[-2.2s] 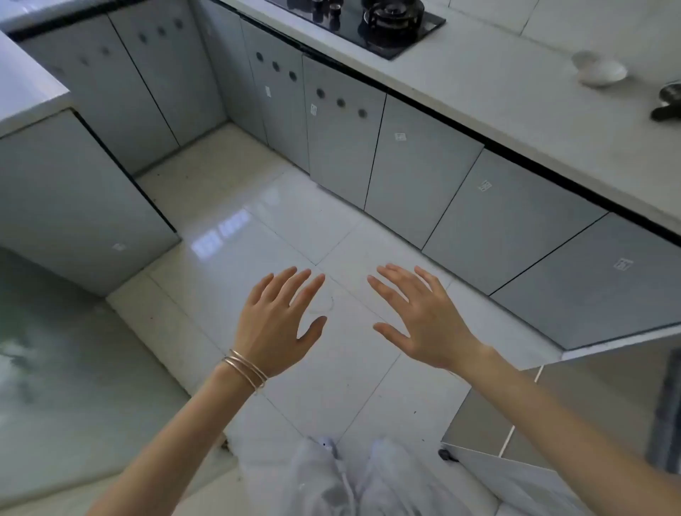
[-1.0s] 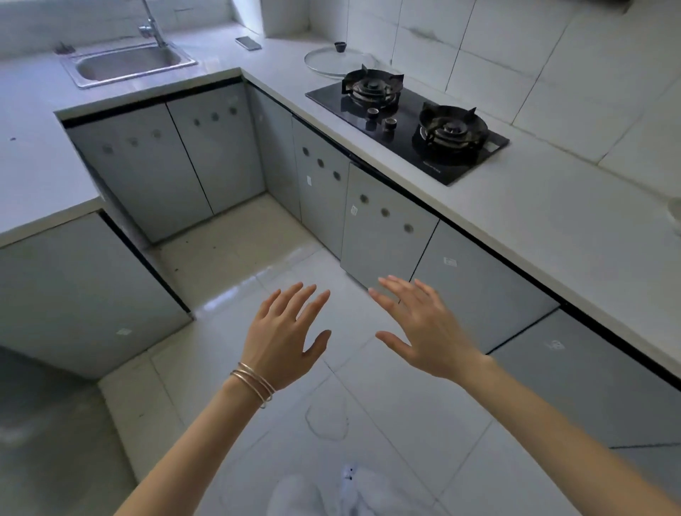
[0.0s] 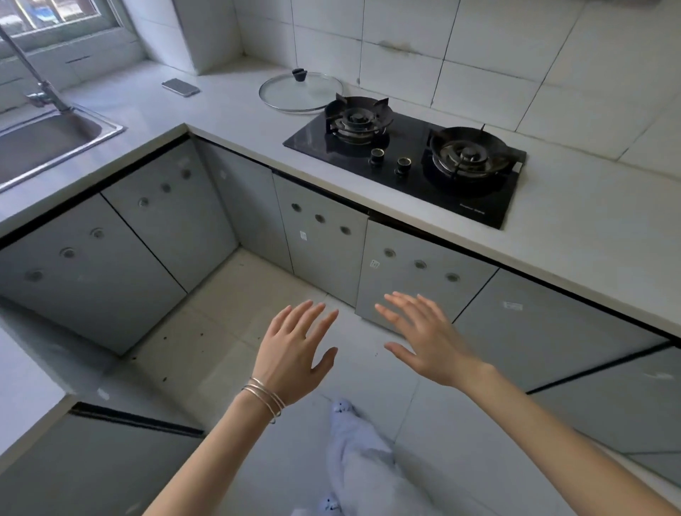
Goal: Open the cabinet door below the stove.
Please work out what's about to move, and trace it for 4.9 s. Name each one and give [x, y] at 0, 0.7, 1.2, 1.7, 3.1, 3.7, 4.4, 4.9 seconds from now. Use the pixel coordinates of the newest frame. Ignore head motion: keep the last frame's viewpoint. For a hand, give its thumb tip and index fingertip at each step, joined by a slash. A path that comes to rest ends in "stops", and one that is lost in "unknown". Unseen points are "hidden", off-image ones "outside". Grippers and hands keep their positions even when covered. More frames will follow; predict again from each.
grey cabinet door with three vents (right-hinged): [417, 279] [417, 279] [417, 279] [417, 286] [448, 354] [464, 352] stops
left hand: [335, 347]/[333, 314] [338, 218]/[342, 203] [345, 201]/[356, 188] [346, 208]/[362, 194] [354, 308]/[370, 286] [340, 272]/[350, 247] [332, 207]/[324, 197] [353, 191]/[336, 195]
right hand: [386, 339]/[381, 303] [372, 218]/[378, 202] [382, 208]/[380, 213] [381, 212]/[378, 213] [423, 354]/[437, 352] [395, 266]/[418, 242] [360, 202]/[366, 177] [380, 212]/[377, 188]

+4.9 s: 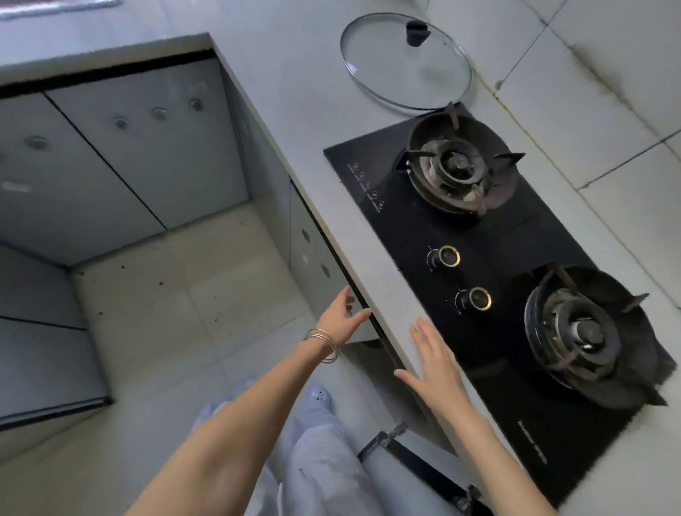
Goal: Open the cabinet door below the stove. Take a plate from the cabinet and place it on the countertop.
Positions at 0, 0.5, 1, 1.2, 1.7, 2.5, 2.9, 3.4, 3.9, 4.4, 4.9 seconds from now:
grey cabinet door with three vents (left-hinged): [319, 271] [322, 272] [302, 275] [281, 270] [248, 260] [217, 254] [218, 255] [218, 255] [218, 255] hidden hidden
white plates with blue flowers: [428, 372] [428, 372] [428, 372] [428, 372] [428, 372] [428, 372] [428, 372] [428, 372] [428, 372] [433, 363] [441, 359]
left hand: [373, 309]/[350, 285] [389, 314]/[352, 286] [317, 341]/[300, 303] [260, 344]/[259, 306] [178, 310]/[191, 283] [136, 283]/[156, 244] [193, 313]/[224, 275] [278, 404]/[312, 371] [360, 373]/[377, 358] [416, 351]/[425, 332] [426, 345]/[441, 335]
right hand: [393, 367]/[413, 320] [395, 367]/[413, 320] [345, 375]/[373, 332] [286, 378]/[324, 340] [220, 385]/[273, 354] [216, 422]/[270, 389] [250, 451]/[307, 427] [334, 488]/[380, 467] [388, 401]/[414, 396] [432, 382]/[455, 384] [442, 376]/[465, 377]

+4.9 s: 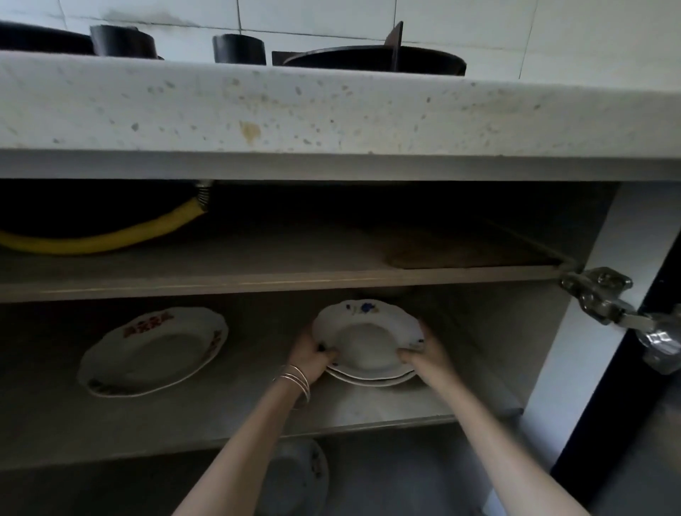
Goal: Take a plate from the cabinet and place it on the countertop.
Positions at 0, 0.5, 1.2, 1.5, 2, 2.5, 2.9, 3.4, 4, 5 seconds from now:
white plates with blue flowers: [367, 339] [369, 406] hidden hidden hidden hidden hidden hidden outside outside
left hand: [336, 353]/[331, 323] [323, 412]/[301, 366] unknown
right hand: [394, 353]/[405, 320] [415, 427]/[422, 367] unknown

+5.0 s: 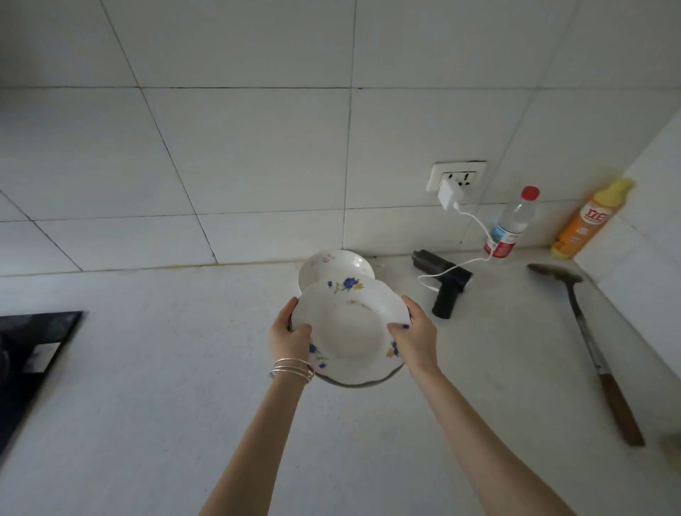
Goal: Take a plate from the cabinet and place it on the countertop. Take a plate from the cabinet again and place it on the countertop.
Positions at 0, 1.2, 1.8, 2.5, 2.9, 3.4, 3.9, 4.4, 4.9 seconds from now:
white plates with blue flowers: [350, 331] [337, 287] [336, 280] [337, 275] [337, 275] [337, 275] hidden hidden hidden
left hand: [306, 332]/[300, 302] [306, 283]/[296, 265] [309, 277]/[294, 270] [257, 511]/[218, 475] outside unknown
right hand: [396, 330]/[393, 300] [367, 276]/[373, 259] [362, 273]/[366, 258] [299, 460]/[281, 404] outside unknown

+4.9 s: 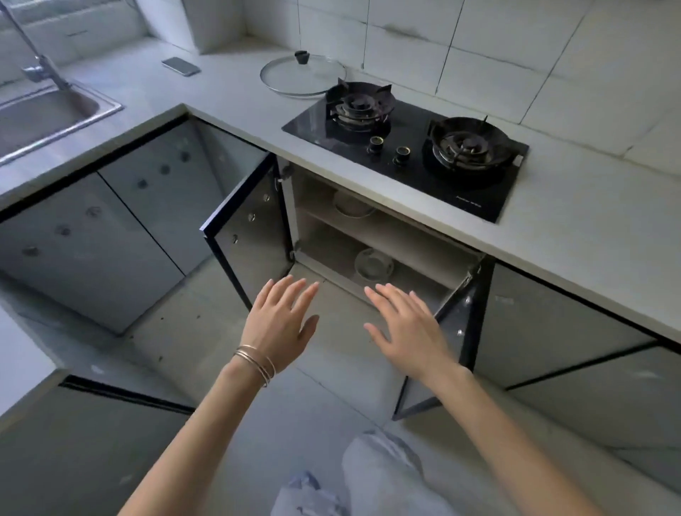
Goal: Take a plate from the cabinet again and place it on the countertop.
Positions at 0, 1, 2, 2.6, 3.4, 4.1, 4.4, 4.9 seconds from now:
white plate with red pattern: [353, 204] [353, 204] [353, 204] [353, 204] [355, 219] [333, 232] [323, 224] [357, 195]
left hand: [315, 314]/[311, 288] [298, 193]/[302, 184] [322, 223]/[323, 218] [333, 222]/[334, 215] [341, 219]/[340, 205] [322, 223]/[318, 215] [307, 226]/[303, 209] [335, 190]/[341, 165]
right hand: [370, 323]/[370, 289] [341, 196]/[346, 179] [341, 226]/[346, 216] [356, 217]/[356, 213] [363, 226]/[372, 216] [348, 239]/[358, 229] [338, 234]/[353, 224] [375, 218]/[390, 203]

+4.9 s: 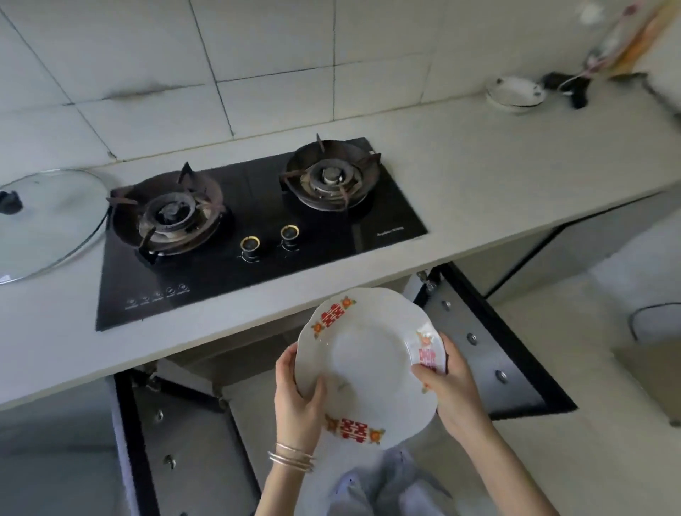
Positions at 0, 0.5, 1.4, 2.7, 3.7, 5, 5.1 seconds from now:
white plate with red pattern: [370, 367] [569, 381] outside outside [571, 78] [527, 82] [526, 82]
left hand: [325, 379]/[301, 344] [480, 357]/[466, 313] outside outside/[670, 131] [537, 93]/[523, 80] [499, 95]/[486, 83] [498, 96]/[486, 84]
right hand: [411, 369]/[413, 339] [590, 401]/[613, 348] outside outside [572, 87]/[572, 71] [531, 87]/[532, 74] [530, 86]/[532, 75]

